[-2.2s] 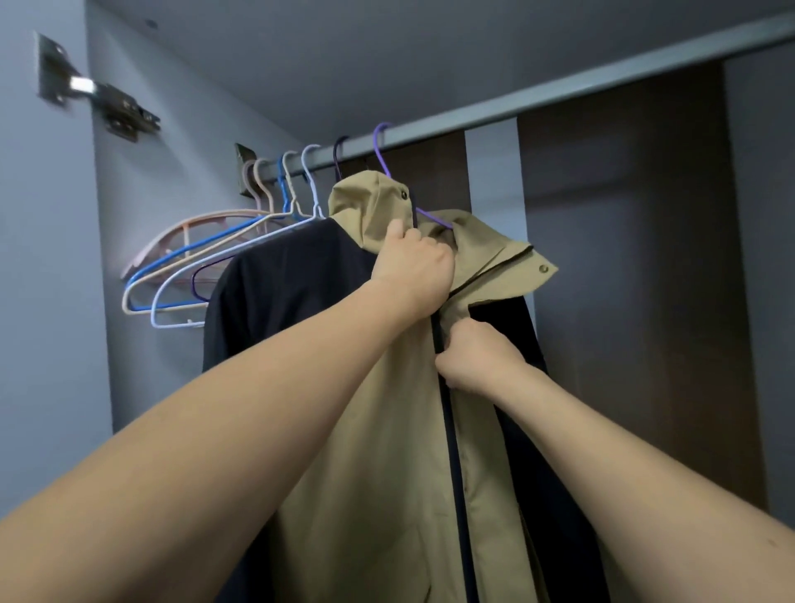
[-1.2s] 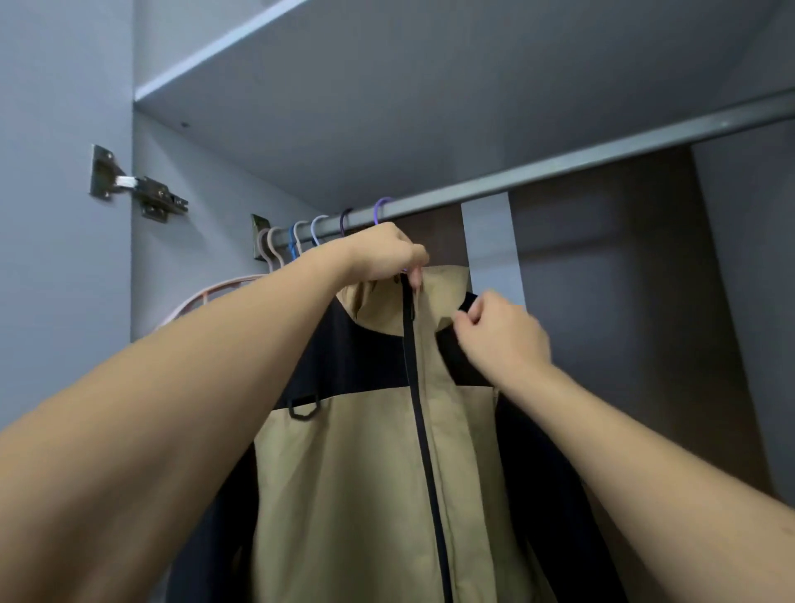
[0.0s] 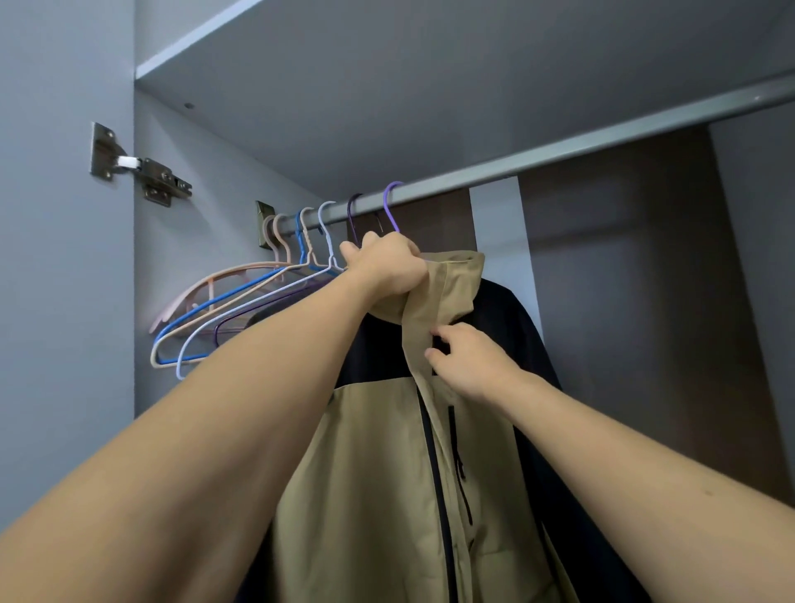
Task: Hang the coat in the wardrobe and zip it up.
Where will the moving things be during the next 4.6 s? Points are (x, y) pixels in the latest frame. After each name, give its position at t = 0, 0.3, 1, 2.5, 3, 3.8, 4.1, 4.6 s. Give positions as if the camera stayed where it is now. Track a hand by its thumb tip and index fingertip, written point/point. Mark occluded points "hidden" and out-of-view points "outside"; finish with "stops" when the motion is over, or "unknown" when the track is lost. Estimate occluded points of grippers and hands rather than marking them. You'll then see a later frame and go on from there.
tan and black coat: (397, 466) (400, 504) (387, 472) (413, 590) (412, 596) (411, 599) (409, 592) (398, 501)
left hand: (420, 262)/(424, 259) (421, 373)/(422, 324) outside outside outside outside outside outside
right hand: (428, 347)/(431, 329) (436, 460)/(452, 433) outside outside outside outside outside outside

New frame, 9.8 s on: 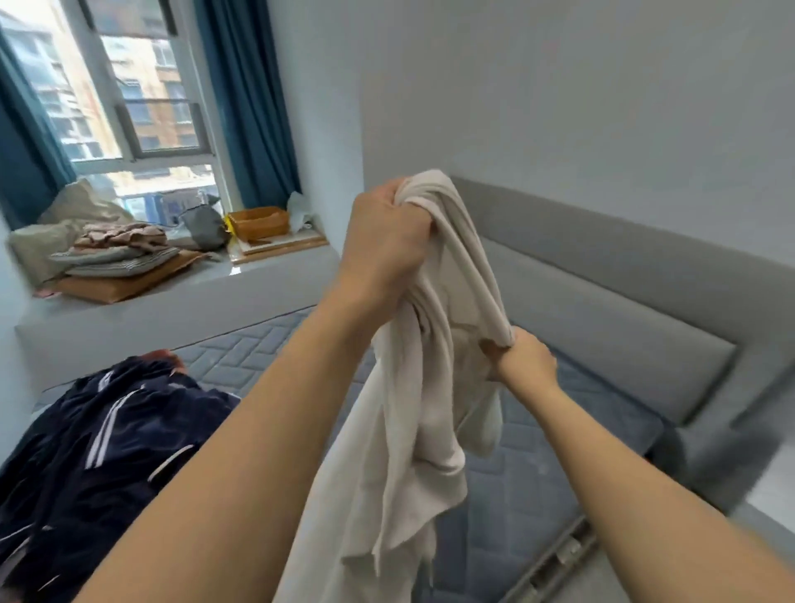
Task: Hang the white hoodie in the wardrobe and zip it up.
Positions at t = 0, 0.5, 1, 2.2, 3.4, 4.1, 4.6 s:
white hoodie with red stripes: (410, 410) (738, 408) outside hidden hidden hidden hidden
left hand: (426, 209)/(447, 214) (744, 214)/(792, 211) outside unknown
right hand: (490, 337)/(495, 348) outside outside unknown

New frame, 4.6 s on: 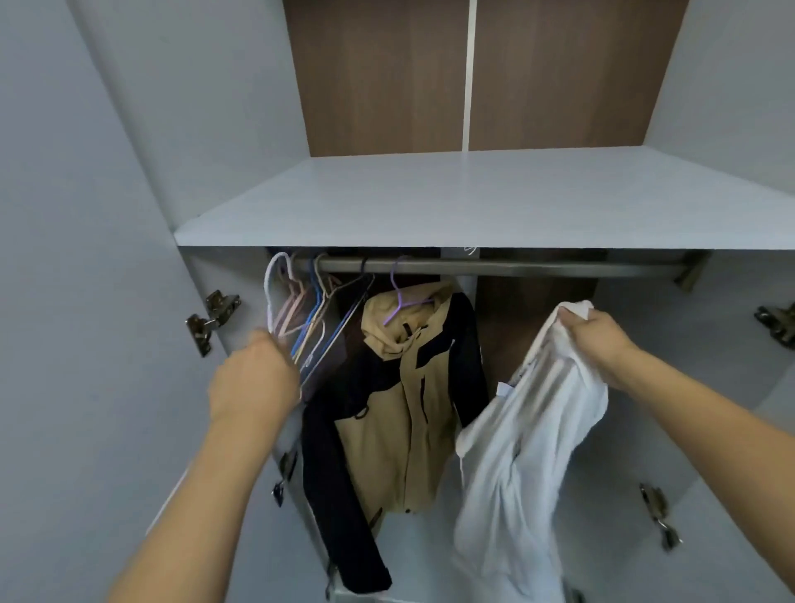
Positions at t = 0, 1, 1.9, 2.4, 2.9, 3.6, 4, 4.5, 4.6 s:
white hoodie with red stripes: (528, 454) (625, 533) (700, 559) (650, 495) (676, 502) (550, 566) (533, 543) (581, 562) (586, 556)
white clothes hanger: (267, 354) (471, 517) (570, 471) (530, 344) (574, 332) (554, 382) (576, 336) (548, 358) (537, 357)
left hand: (271, 348)/(267, 357) (492, 389)/(471, 426) (561, 366)/(556, 431) (501, 457)/(465, 405) (519, 517)/(501, 501) (398, 353)/(413, 353) (556, 274)/(543, 273) (526, 380)/(504, 399) (525, 389)/(496, 412)
right hand: (558, 305)/(568, 317) (641, 330)/(614, 338) (667, 360)/(639, 349) (663, 291)/(643, 271) (704, 280)/(688, 269) (653, 368)/(650, 372) (613, 347)/(586, 330) (610, 363)/(593, 351) (597, 363)/(588, 365)

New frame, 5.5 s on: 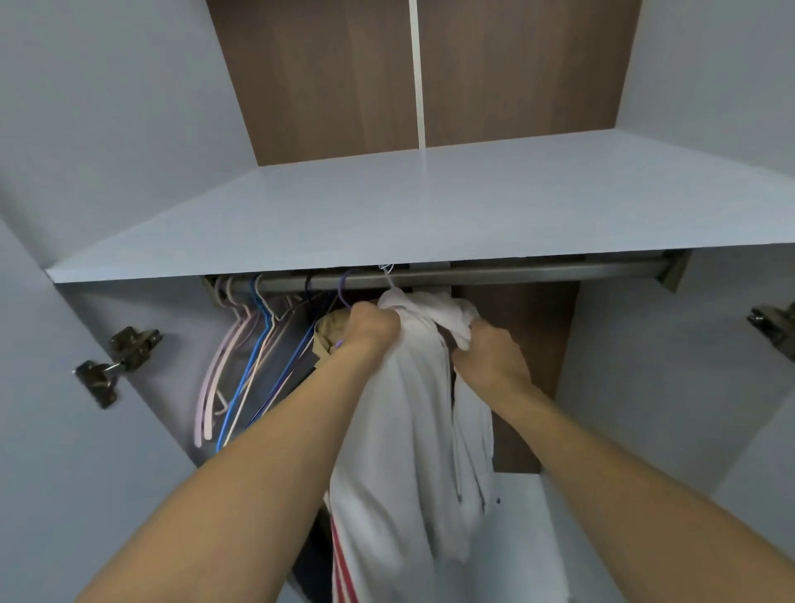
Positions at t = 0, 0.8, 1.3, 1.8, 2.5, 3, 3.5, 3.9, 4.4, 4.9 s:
white hoodie with red stripes: (410, 448) (412, 446) (388, 445) (390, 446) (405, 495) (401, 496) (403, 502) (409, 510) stops
white clothes hanger: (391, 283) (404, 331) hidden hidden hidden hidden hidden hidden hidden hidden
left hand: (388, 314)/(384, 318) (402, 409)/(398, 376) (430, 522)/(421, 496) (444, 558)/(448, 558) (438, 563)/(435, 565) (428, 562)/(434, 564) (422, 560)/(420, 566) (431, 571)/(429, 581) (441, 567)/(438, 584) (443, 569)/(440, 596)
right hand: (457, 343)/(467, 337) (450, 399)/(455, 397) (453, 462)/(453, 460) (473, 533)/(473, 541) (479, 565)/(466, 559) (453, 585)/(449, 584) (448, 583)/(445, 578) (450, 583)/(442, 571) (451, 574)/(442, 567) (452, 571)/(442, 562)

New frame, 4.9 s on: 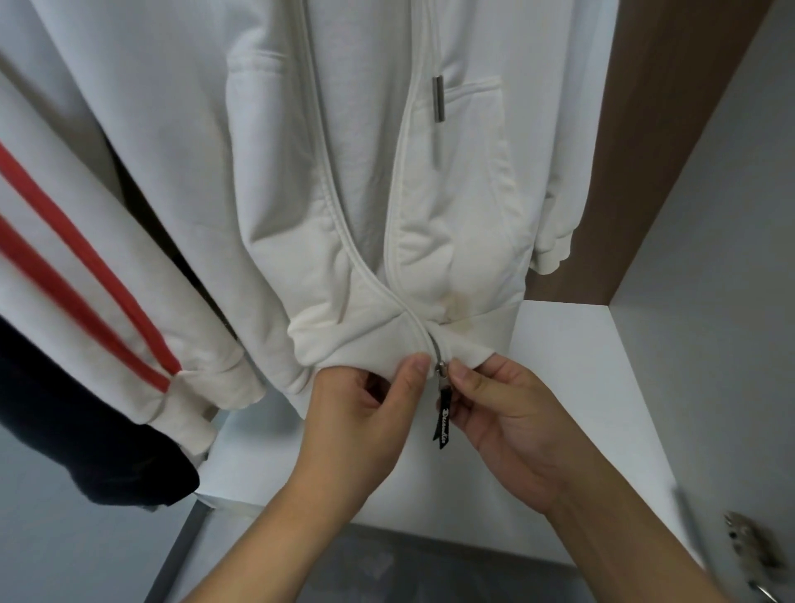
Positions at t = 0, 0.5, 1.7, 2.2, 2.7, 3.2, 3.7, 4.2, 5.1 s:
white hoodie with red stripes: (342, 174) (350, 181) (320, 150) (326, 158) (338, 147) (328, 71) outside outside outside
left hand: (423, 353)/(402, 415) (436, 353)/(395, 408) (401, 329)/(384, 361) (372, 296)/(365, 326) (389, 299)/(381, 333) (442, 305)/(427, 320) (464, 41)/(460, 56) unknown
right hand: (450, 364)/(423, 349) (448, 363)/(436, 359) (410, 352)/(416, 356) (435, 365)/(432, 364) (444, 356)/(440, 351) (446, 341)/(463, 368) (435, 238)/(464, 286) (440, 45)/(485, 53) outside

